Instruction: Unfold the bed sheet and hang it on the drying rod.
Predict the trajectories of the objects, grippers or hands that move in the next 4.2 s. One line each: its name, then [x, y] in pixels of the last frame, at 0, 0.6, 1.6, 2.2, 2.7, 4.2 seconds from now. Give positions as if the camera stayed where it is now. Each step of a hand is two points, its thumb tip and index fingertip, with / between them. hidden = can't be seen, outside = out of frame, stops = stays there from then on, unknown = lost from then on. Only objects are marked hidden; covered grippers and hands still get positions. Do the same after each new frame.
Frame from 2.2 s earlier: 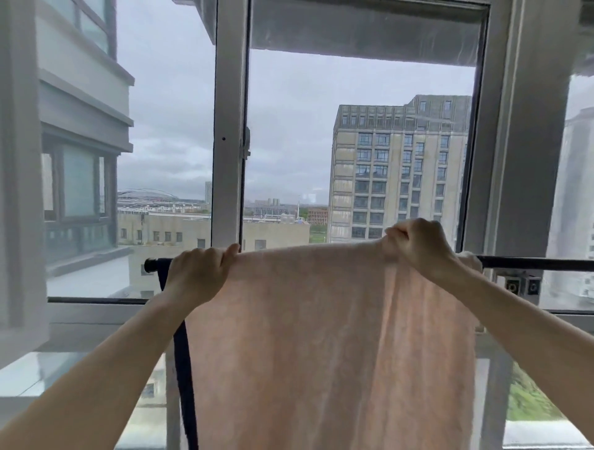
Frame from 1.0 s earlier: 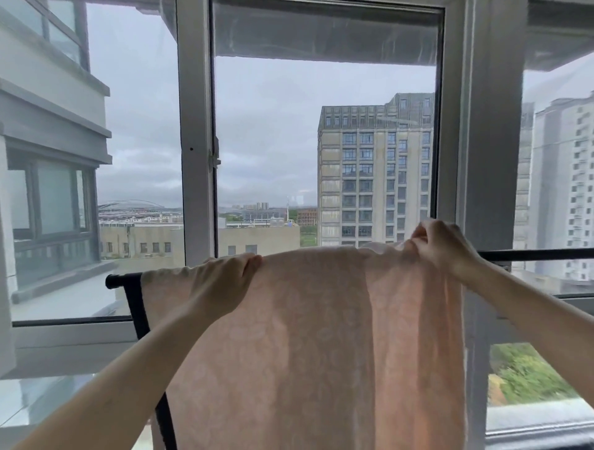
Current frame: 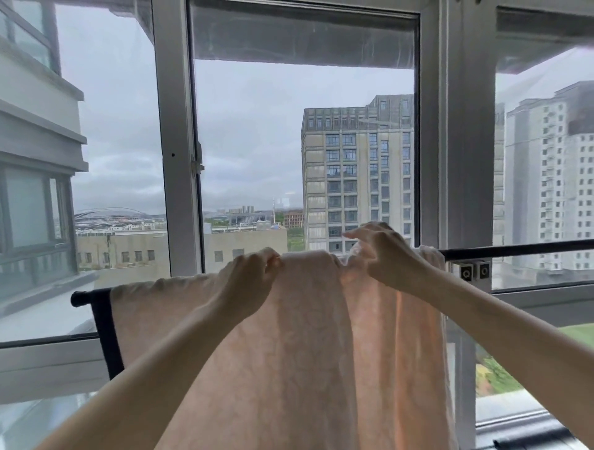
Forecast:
peach bed sheet with navy trim: [292, 362] [327, 364] [377, 348] [384, 352] [387, 352] [396, 364]
left hand: [277, 254]/[279, 255] [281, 255]/[274, 269] [326, 252]/[326, 264] [306, 261]/[313, 250] [293, 254]/[297, 258] [367, 262]/[364, 260]
right hand: [357, 251]/[346, 232] [383, 236]/[382, 238] [393, 251]/[398, 253] [445, 248]/[434, 240] [441, 243]/[440, 244] [436, 251]/[432, 252]

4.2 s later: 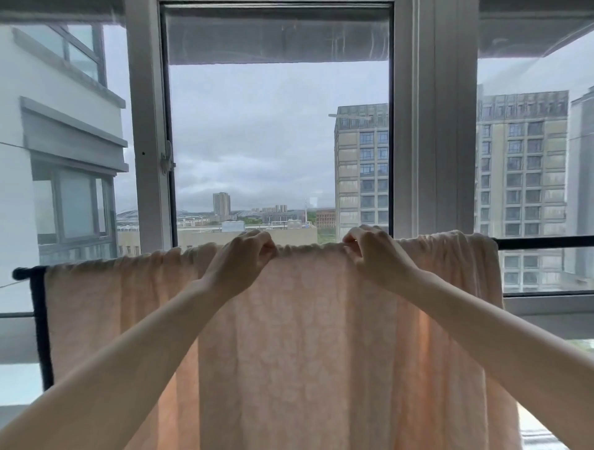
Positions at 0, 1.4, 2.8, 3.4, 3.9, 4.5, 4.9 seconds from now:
peach bed sheet with navy trim: [288, 353] [285, 339] [306, 337] [339, 337] [359, 334] [365, 333] [368, 324]
left hand: [275, 252]/[273, 250] [282, 241]/[283, 243] [338, 250]/[341, 240] [324, 230]/[323, 234] [386, 244]/[385, 243] [358, 238]/[361, 235] [381, 230]/[380, 234]
right hand: [347, 244]/[347, 245] [345, 238]/[341, 241] [419, 255]/[407, 240] [443, 217]/[441, 225] [451, 246]/[445, 241] [478, 238]/[464, 233] [454, 230]/[450, 229]

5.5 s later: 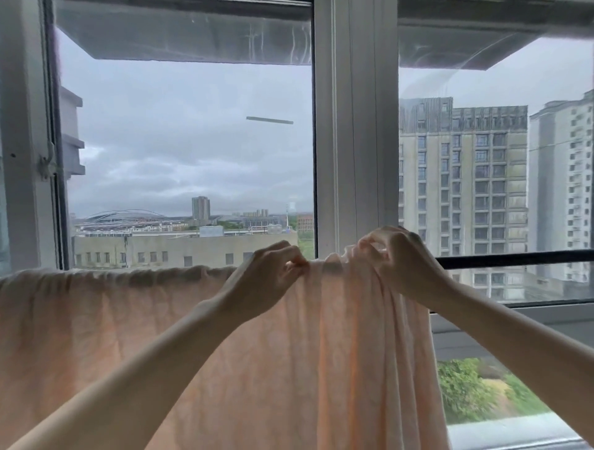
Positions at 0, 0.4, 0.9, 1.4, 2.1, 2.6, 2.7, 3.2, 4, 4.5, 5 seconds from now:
peach bed sheet with navy trim: [241, 366] [269, 370] [302, 372] [333, 360] [357, 362] [381, 361] [379, 359] [382, 344] [433, 347] [474, 346] [523, 352]
left hand: [306, 267]/[307, 264] [287, 238]/[290, 244] [365, 268]/[360, 265] [361, 247]/[358, 255] [384, 233]/[380, 237] [447, 260]/[435, 256] [450, 260]/[438, 257] [430, 237]/[428, 243] [502, 259]/[496, 251] [501, 234]/[503, 238] [559, 250]/[560, 254]
right hand: [360, 245]/[361, 245] [394, 235]/[390, 236] [420, 260]/[410, 258] [452, 243]/[448, 252] [464, 232]/[459, 238] [496, 259]/[487, 249] [499, 263]/[492, 250] [530, 221]/[516, 226] [546, 272]/[548, 244] outside/[588, 205] outside

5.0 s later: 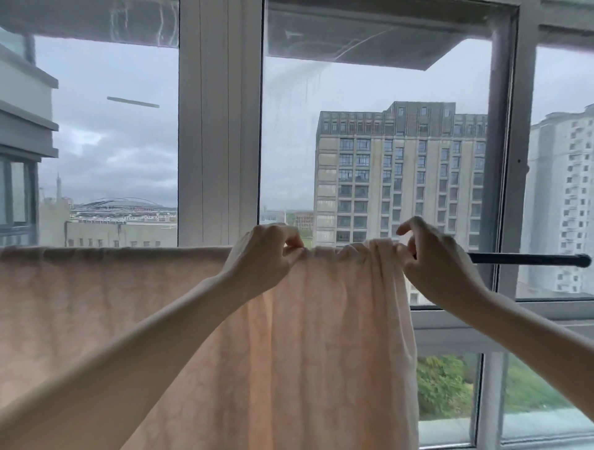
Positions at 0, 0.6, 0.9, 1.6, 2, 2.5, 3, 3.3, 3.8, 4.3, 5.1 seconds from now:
peach bed sheet with navy trim: [223, 353] [264, 349] [271, 353] [310, 338] [351, 348] [318, 358] [302, 381] [312, 375] [342, 358] [388, 364] [450, 366]
left hand: [303, 247]/[302, 251] [317, 208]/[317, 214] [352, 244]/[353, 252] [366, 212]/[366, 220] [413, 228]/[414, 235] [303, 247]/[299, 245] [284, 236]/[286, 240] [340, 236]/[339, 239] [336, 226]/[339, 231] [437, 247]/[437, 250] [490, 254]/[496, 255]
right hand: [398, 240]/[398, 228] [443, 194]/[431, 197] [453, 248]/[459, 259] [457, 229]/[449, 231] [497, 219]/[499, 221] [399, 244]/[396, 245] [401, 232]/[398, 234] [437, 239]/[428, 236] [478, 220]/[470, 219] [505, 253]/[501, 253] [557, 265]/[551, 256]

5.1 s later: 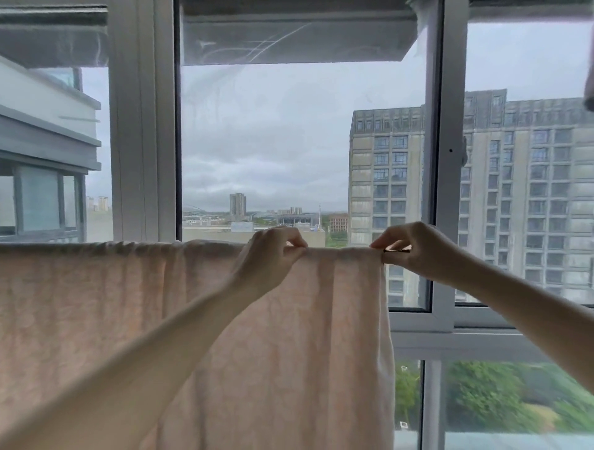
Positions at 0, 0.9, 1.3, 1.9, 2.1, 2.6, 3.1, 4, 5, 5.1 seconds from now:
peach bed sheet with navy trim: [213, 357] [202, 322] [214, 330] [220, 353] [220, 351] [265, 366] [255, 369] [247, 368] [241, 416] [243, 416]
left hand: [304, 249]/[307, 250] [350, 264]/[345, 261] [337, 240]/[336, 241] [359, 265]/[351, 258] [358, 255]/[356, 254] [376, 247]/[372, 243] [359, 221]/[355, 223] [401, 268]/[399, 274] [370, 404]/[358, 394] [361, 425]/[361, 431]
right hand: [377, 261]/[369, 251] [343, 246]/[342, 244] [343, 246]/[338, 253] [363, 274]/[342, 264] [364, 266]/[366, 262] [379, 252]/[369, 253] [372, 237]/[379, 238] [393, 265]/[391, 272] [386, 443]/outside [388, 439]/[388, 426]

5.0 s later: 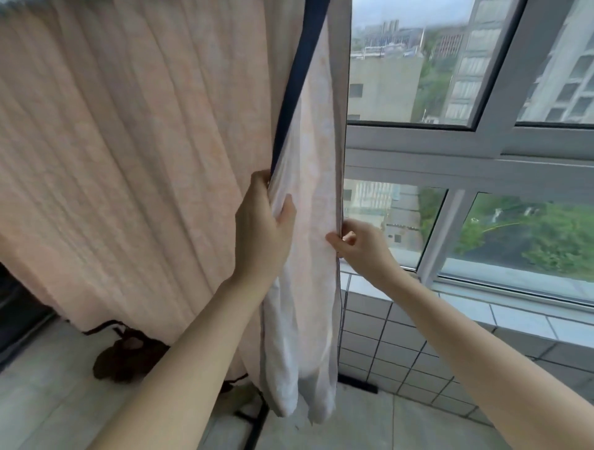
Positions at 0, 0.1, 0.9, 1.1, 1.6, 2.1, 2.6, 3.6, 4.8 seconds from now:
peach bed sheet with navy trim: [172, 186] [175, 187] [149, 181] [153, 175] [149, 174] [159, 183] [158, 176] [126, 180] [126, 180]
left hand: [290, 189]/[281, 181] [283, 209]/[280, 213] [232, 244]/[213, 224] [201, 225]/[171, 213] [197, 232]/[184, 247] [211, 273]/[195, 288] [207, 259]/[198, 273] [133, 216]/[120, 208] [109, 139]/[108, 142]
right hand: [331, 235]/[335, 242] [332, 232]/[337, 223] [242, 230]/[272, 212] [241, 225]/[260, 218] [267, 232]/[270, 230] [296, 270]/[296, 278] [322, 274]/[318, 287] [174, 228]/[209, 234] [171, 164]/[181, 174]

